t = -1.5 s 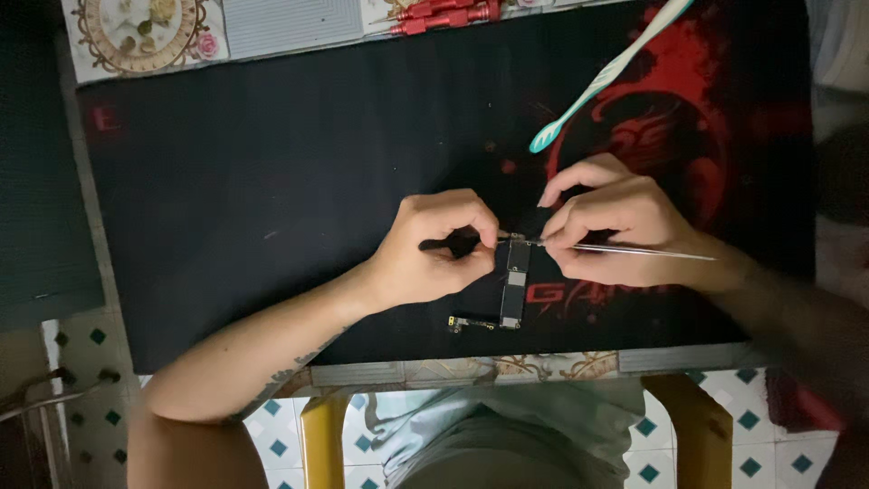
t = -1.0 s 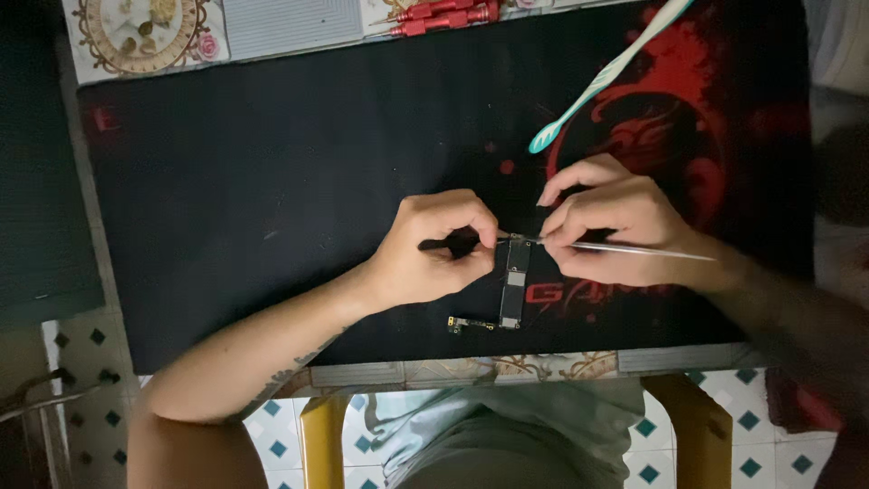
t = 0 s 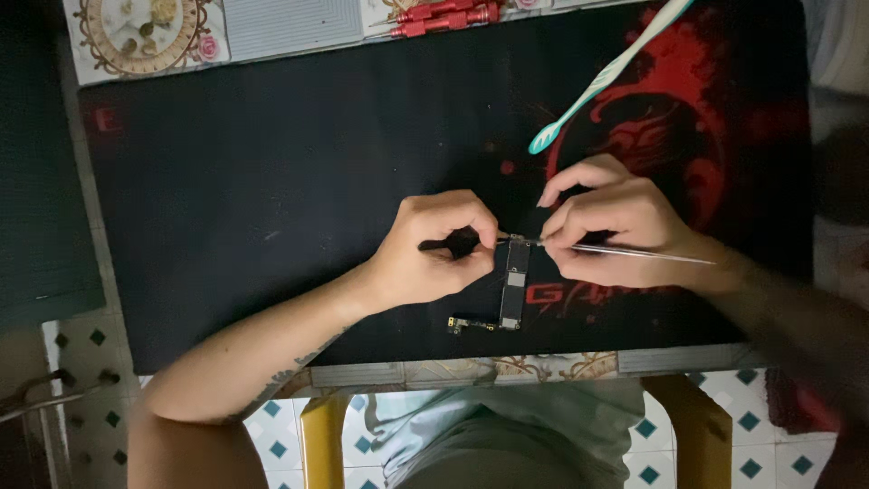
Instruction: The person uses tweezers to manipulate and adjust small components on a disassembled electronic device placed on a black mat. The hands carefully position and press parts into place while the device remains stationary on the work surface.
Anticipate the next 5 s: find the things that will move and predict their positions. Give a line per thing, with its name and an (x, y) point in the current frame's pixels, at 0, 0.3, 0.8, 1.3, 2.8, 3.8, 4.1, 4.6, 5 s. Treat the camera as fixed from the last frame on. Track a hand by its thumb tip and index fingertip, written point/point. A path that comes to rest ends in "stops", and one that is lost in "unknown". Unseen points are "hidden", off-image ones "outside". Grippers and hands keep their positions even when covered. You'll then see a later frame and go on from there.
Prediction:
silver tweezers: (625, 251) (626, 250) (624, 253) (623, 248) (622, 247) (624, 251) (622, 252) (621, 250) (639, 221)
right hand: (556, 238)/(561, 257) (555, 238)/(559, 254) (558, 246)/(563, 257) (553, 238)/(561, 254) (556, 238)/(561, 249) (555, 245)/(560, 255) (555, 243)/(563, 263) (557, 240)/(562, 260) (565, 210)/(565, 216)

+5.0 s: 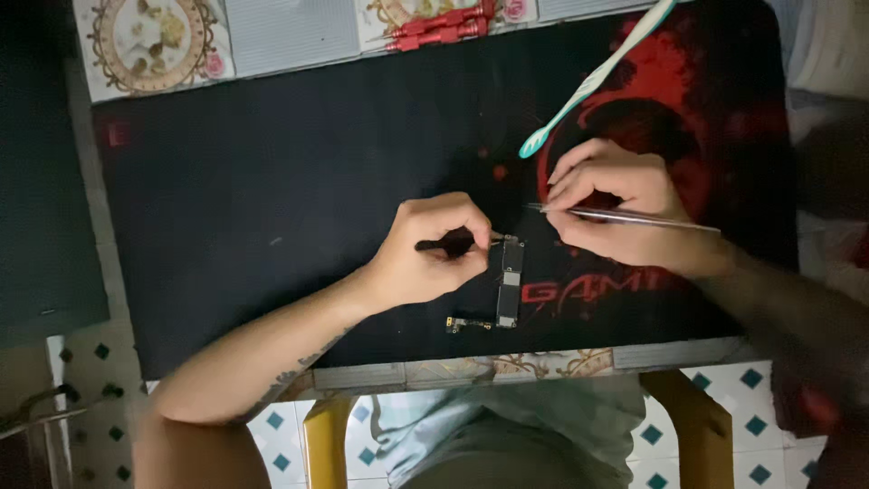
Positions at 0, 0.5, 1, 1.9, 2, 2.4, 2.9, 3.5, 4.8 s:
silver tweezers: (625, 217) (613, 198) (559, 197) (557, 239) (548, 240) (545, 224) (549, 220) (567, 217) (548, 210)
black tweezers: (456, 242) (455, 258) (476, 273) (512, 300) (513, 298) (509, 279) (496, 282) (498, 321) (467, 281)
phone circuit board: (511, 281) (507, 287) (514, 264) (480, 267) (484, 260) (489, 244) (483, 234) (484, 236) (494, 240)
left hand: (480, 241)/(489, 251) (494, 246)/(500, 258) (528, 310)/(529, 320) (524, 324)/(529, 327) (525, 319)/(526, 323) (523, 294)/(523, 300) (519, 280)/(521, 285) (514, 288)/(539, 290) (508, 263)/(527, 256)
right hand: (555, 209)/(555, 215) (544, 180)/(528, 192) (488, 215)/(478, 210) (490, 244)/(504, 230) (487, 251)/(495, 233) (491, 226)/(497, 215) (498, 203)/(504, 211) (503, 199)/(517, 204) (504, 192)/(499, 200)

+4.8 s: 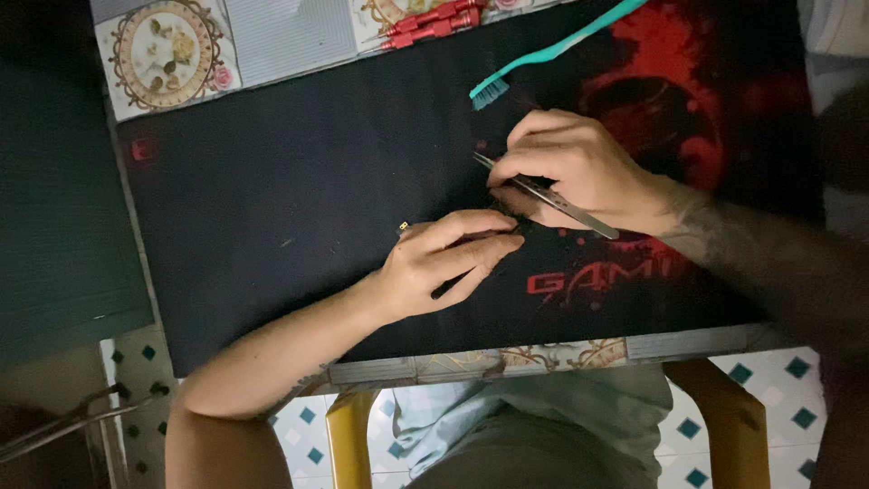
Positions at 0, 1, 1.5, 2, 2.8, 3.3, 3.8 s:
silver tweezers: (546, 196) (545, 194) (551, 193) (566, 185) (605, 169) (622, 207) (603, 219)
black tweezers: (463, 270) (463, 267) (446, 252) (418, 231) (449, 253) stops
left hand: (504, 251)/(521, 243) (509, 248)/(520, 243) (483, 237)/(490, 233) (460, 222)/(459, 211) (490, 255)/(490, 252) stops
right hand: (501, 180)/(496, 189) (511, 179)/(491, 187) (495, 184)/(483, 159) (501, 182)/(497, 169) (530, 214)/(537, 210) (541, 241)/(546, 239) (533, 247)/(544, 244)

